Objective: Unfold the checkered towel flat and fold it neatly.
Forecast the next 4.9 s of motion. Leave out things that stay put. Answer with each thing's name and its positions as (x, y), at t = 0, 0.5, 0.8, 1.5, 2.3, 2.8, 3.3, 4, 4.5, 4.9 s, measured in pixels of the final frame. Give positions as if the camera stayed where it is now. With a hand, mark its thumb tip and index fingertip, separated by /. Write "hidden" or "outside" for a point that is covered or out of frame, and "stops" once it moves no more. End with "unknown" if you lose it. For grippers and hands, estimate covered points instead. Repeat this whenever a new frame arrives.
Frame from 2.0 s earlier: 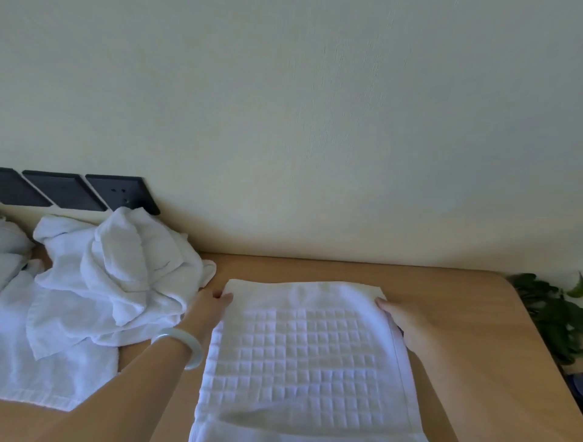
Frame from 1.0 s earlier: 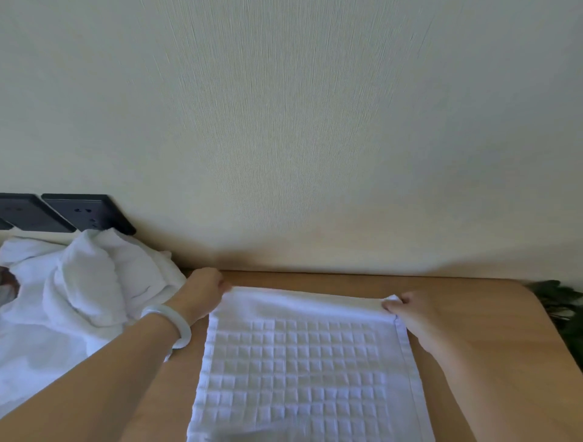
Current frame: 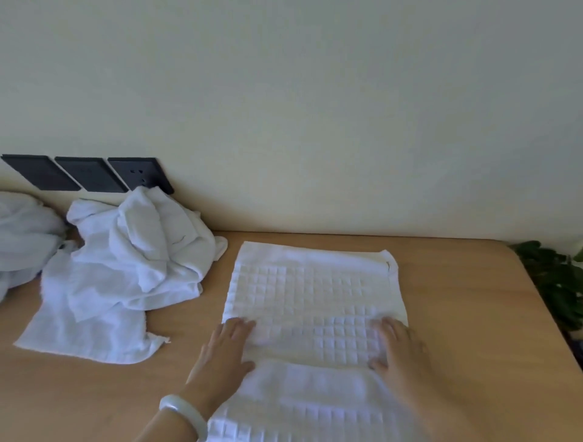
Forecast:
white checkered towel: (314, 342) (315, 329) (309, 369) (312, 379) (308, 378) (311, 370) (313, 338) (317, 323) (310, 321) (304, 319)
left hand: (258, 359)/(256, 318) (236, 345)/(239, 327) outside (215, 390)/(203, 382) (197, 423)/(196, 421) (250, 380)/(241, 353) (273, 326)/(270, 300) (273, 309)/(267, 279) (273, 310)/(268, 284) (255, 256)/(244, 237)
right hand: (370, 364)/(370, 329) (390, 374)/(383, 349) outside (405, 398)/(415, 405) (409, 407)/(408, 423) (361, 388)/(373, 361) (301, 338)/(308, 306) (346, 262)/(361, 245) (318, 278)/(326, 261) (317, 278)/(324, 254)

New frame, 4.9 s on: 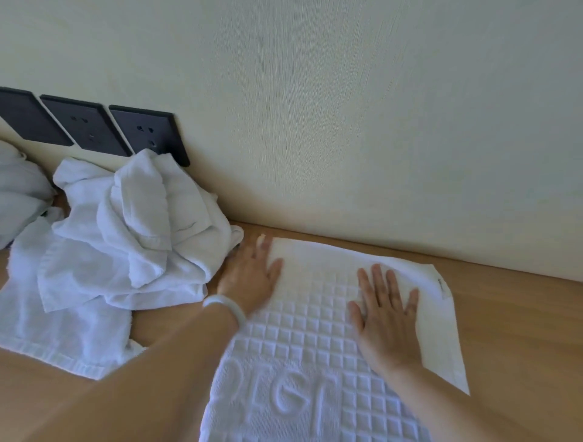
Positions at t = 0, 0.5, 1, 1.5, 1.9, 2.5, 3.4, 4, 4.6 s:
white checkered towel: (332, 351) (337, 359) (337, 407) (336, 416) (334, 435) outside outside outside outside
left hand: (279, 259)/(266, 233) (294, 289)/(288, 255) (276, 409)/(275, 358) outside/(305, 390) outside outside outside outside/(275, 436) outside
right hand: (356, 301)/(365, 270) (357, 301)/(367, 268) (354, 418)/(367, 374) outside/(348, 389) outside outside outside outside outside

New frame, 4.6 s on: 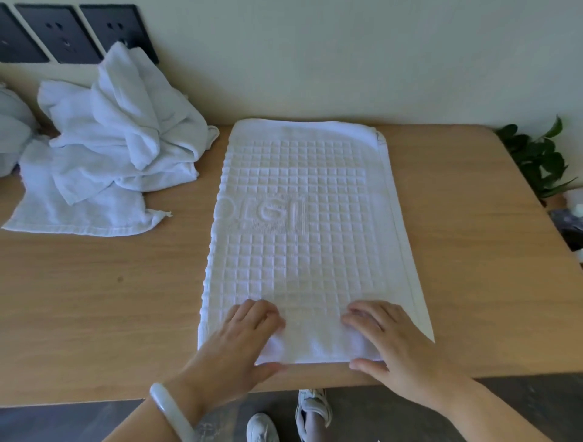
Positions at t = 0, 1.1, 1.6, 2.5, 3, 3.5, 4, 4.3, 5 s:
white checkered towel: (310, 237) (312, 247) (309, 244) (309, 246) (311, 246) (315, 247) (311, 230) (309, 217) (306, 220)
left hand: (289, 367)/(283, 335) (212, 258)/(206, 280) (214, 247)/(208, 264) (217, 259)/(206, 255) (250, 274)/(237, 246) (251, 273)/(234, 245) (254, 253)/(234, 230) (252, 240)/(235, 218) (236, 210)/(215, 191)
right hand: (349, 363)/(342, 326) (398, 248)/(395, 255) (394, 245)/(398, 250) (408, 245)/(418, 244) (349, 272)/(366, 246) (333, 176)/(340, 155) (303, 156)/(314, 141) (258, 254)/(258, 222) (383, 175)/(393, 163)

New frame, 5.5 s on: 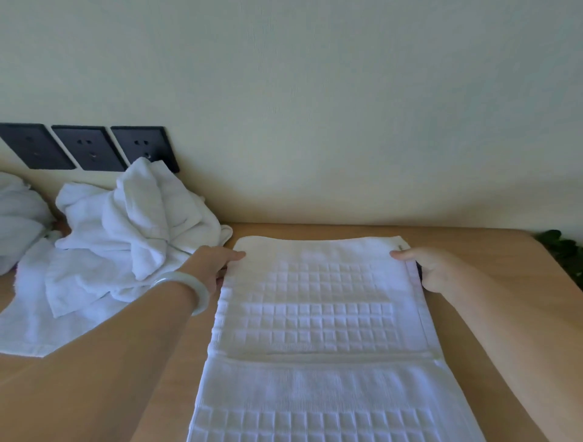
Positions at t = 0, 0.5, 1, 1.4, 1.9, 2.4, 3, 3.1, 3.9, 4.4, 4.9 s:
white checkered towel: (328, 342) (333, 400) (335, 412) (330, 413) (332, 413) (335, 415) (335, 410) stops
left hand: (247, 258)/(239, 260) (191, 439)/(206, 435) outside outside/(211, 434) (271, 401)/(263, 351) (270, 397)/(259, 349) (269, 397)/(249, 349) (269, 396)/(250, 348) (291, 393)/(274, 353) (222, 383)/(202, 341) (292, 403)/(283, 356)
right hand: (385, 259)/(388, 258) (470, 429)/(471, 424) (462, 426)/(476, 393) outside/(478, 390) (335, 395)/(351, 351) (372, 375)/(394, 337) (439, 355)/(459, 338) (410, 351)/(431, 329) (373, 361)/(394, 332) (398, 368)/(407, 329) (338, 388)/(346, 348)

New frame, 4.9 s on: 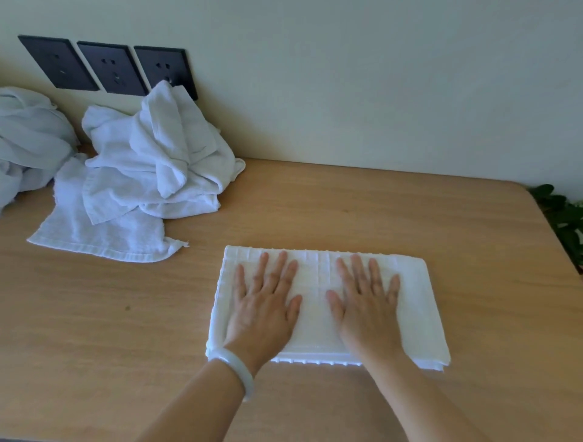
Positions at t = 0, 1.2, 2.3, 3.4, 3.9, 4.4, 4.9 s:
white checkered towel: (326, 306) (324, 307) (329, 316) (331, 281) (328, 282) (333, 273) (332, 267)
left hand: (293, 298)/(287, 267) (243, 306)/(229, 267) (242, 313)/(252, 317) (270, 341)/(284, 334) (242, 364)/(256, 355) (262, 337)/(263, 331) (297, 292)/(295, 269)
right hand: (331, 289)/(341, 265) (402, 303)/(417, 273) (421, 334)/(438, 336) (400, 344)/(396, 317) (398, 369)/(401, 353) (402, 290)/(401, 292) (381, 188)/(389, 193)

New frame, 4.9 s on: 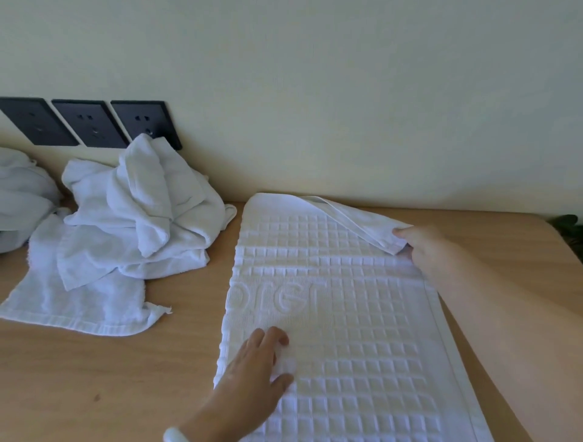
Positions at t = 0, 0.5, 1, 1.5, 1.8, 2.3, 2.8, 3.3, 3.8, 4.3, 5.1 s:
white checkered towel: (337, 319) (342, 350) (343, 356) (335, 341) (334, 337) (331, 344) (336, 363) (333, 363) (330, 385) (330, 375) (324, 371)
left hand: (296, 370)/(292, 341) (195, 303)/(237, 316) (249, 281)/(253, 282) (242, 266)/(243, 262) (247, 257)/(224, 246) (269, 292)/(257, 260) outside/(294, 402) outside (212, 341)/(212, 341) (217, 315)/(206, 328) (243, 327)/(236, 292)
right hand: (386, 228)/(394, 232) (443, 323)/(422, 309) (425, 268)/(411, 277) (409, 264)/(408, 254) (417, 265)/(438, 259) (384, 271)/(401, 248) outside/(347, 377) outside/(418, 415) (448, 348)/(437, 336) (423, 312)/(433, 334) (401, 310)/(412, 293)

